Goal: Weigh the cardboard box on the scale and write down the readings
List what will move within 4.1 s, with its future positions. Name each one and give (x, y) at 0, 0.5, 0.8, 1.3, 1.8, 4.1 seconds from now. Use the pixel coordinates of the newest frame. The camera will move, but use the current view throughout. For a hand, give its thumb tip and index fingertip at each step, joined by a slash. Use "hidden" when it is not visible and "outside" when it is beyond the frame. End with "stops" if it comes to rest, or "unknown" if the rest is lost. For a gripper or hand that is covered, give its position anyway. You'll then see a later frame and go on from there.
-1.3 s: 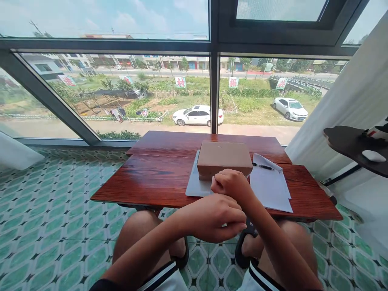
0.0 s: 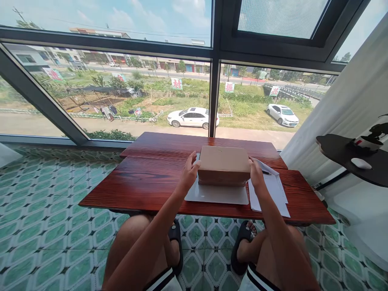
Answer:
brown cardboard box: (224, 165) (224, 165) (225, 165) (224, 162) (221, 161) (157, 159)
left hand: (199, 161)/(197, 151) (205, 162)/(203, 154) (205, 163)/(203, 153) (205, 161)/(200, 151) (202, 161)/(197, 150) (146, 152)/(140, 143)
right hand: (250, 160)/(246, 156) (246, 161)/(244, 157) (246, 162)/(245, 157) (246, 162)/(245, 155) (244, 162)/(243, 155) (187, 159)/(189, 157)

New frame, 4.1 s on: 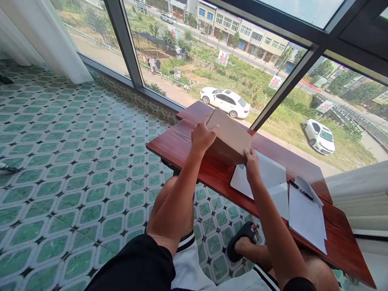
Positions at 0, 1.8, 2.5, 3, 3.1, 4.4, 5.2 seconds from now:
brown cardboard box: (228, 137) (220, 141) stops
black pen: (301, 190) (301, 190) (301, 190) (301, 190) (301, 190) (290, 186) (341, 209)
left hand: (218, 126)/(212, 113) (204, 131)/(202, 124) (213, 127)/(220, 120) (248, 151)/(254, 152) (255, 163)/(261, 165) (311, 241)/(307, 237) (310, 243)/(310, 235)
right hand: (246, 149)/(242, 146) (237, 145)/(238, 142) (246, 151)/(249, 146) (271, 172)/(266, 170) (281, 179)/(276, 176) (302, 195)/(302, 192) (330, 198)/(330, 198)

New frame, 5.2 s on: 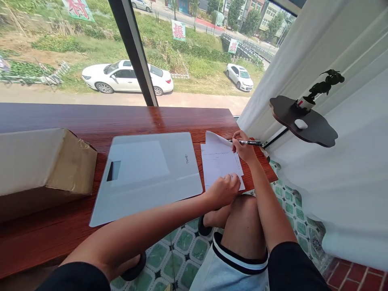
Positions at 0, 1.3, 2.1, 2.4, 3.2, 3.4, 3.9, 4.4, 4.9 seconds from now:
black pen: (246, 142) (245, 147) (245, 146) (246, 147) (247, 146) (249, 152) (222, 146) (220, 147) (217, 148)
right hand: (233, 141)/(234, 140) (232, 146)/(235, 152) (232, 146)/(234, 152) (233, 146)/(234, 151) (233, 145)/(235, 152) (234, 142)/(237, 149) (230, 147)/(229, 143) (227, 150)/(226, 145) (222, 149)/(222, 144)

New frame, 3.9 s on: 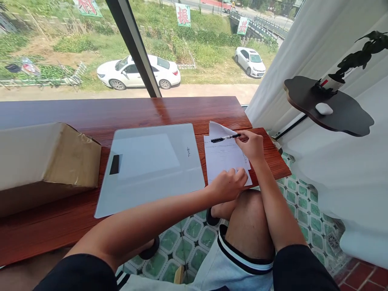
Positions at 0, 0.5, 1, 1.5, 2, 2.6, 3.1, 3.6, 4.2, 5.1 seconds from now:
brown cardboard box: (42, 167) (42, 167) (42, 167) (42, 167) (42, 167) (42, 167) (42, 167) outside outside outside
black pen: (226, 137) (223, 138) (219, 139) (214, 140) (217, 143) stops
left hand: (239, 185)/(241, 177) (241, 187)/(240, 178) (235, 187)/(238, 180) (191, 194)/(186, 196) (48, 170)/(55, 181) outside outside outside outside outside
right hand: (236, 138)/(235, 134) (233, 142)/(232, 136) (227, 141)/(228, 135) (221, 137)/(225, 145) (215, 141)/(221, 148) (180, 140)/(191, 148) (73, 147)/(98, 135) (42, 170)/(91, 146) (40, 168)/(80, 146) (35, 163)/(59, 141)

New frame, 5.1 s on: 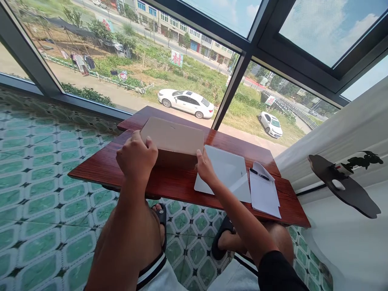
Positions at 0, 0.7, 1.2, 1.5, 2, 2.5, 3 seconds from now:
brown cardboard box: (172, 144) (203, 143) (233, 151) (242, 155) (242, 161) (237, 164) (236, 166)
left hand: (148, 140)/(140, 135) (181, 142)/(174, 131) (208, 155)/(207, 143) (219, 159)/(216, 148) (220, 160)/(215, 151) (217, 161)/(211, 154) (216, 162)/(211, 155)
right hand: (199, 149)/(198, 142) (226, 154)/(223, 145) (252, 169)/(251, 158) (263, 172)/(259, 162) (263, 174)/(258, 164) (258, 175)/(252, 166) (257, 175)/(251, 168)

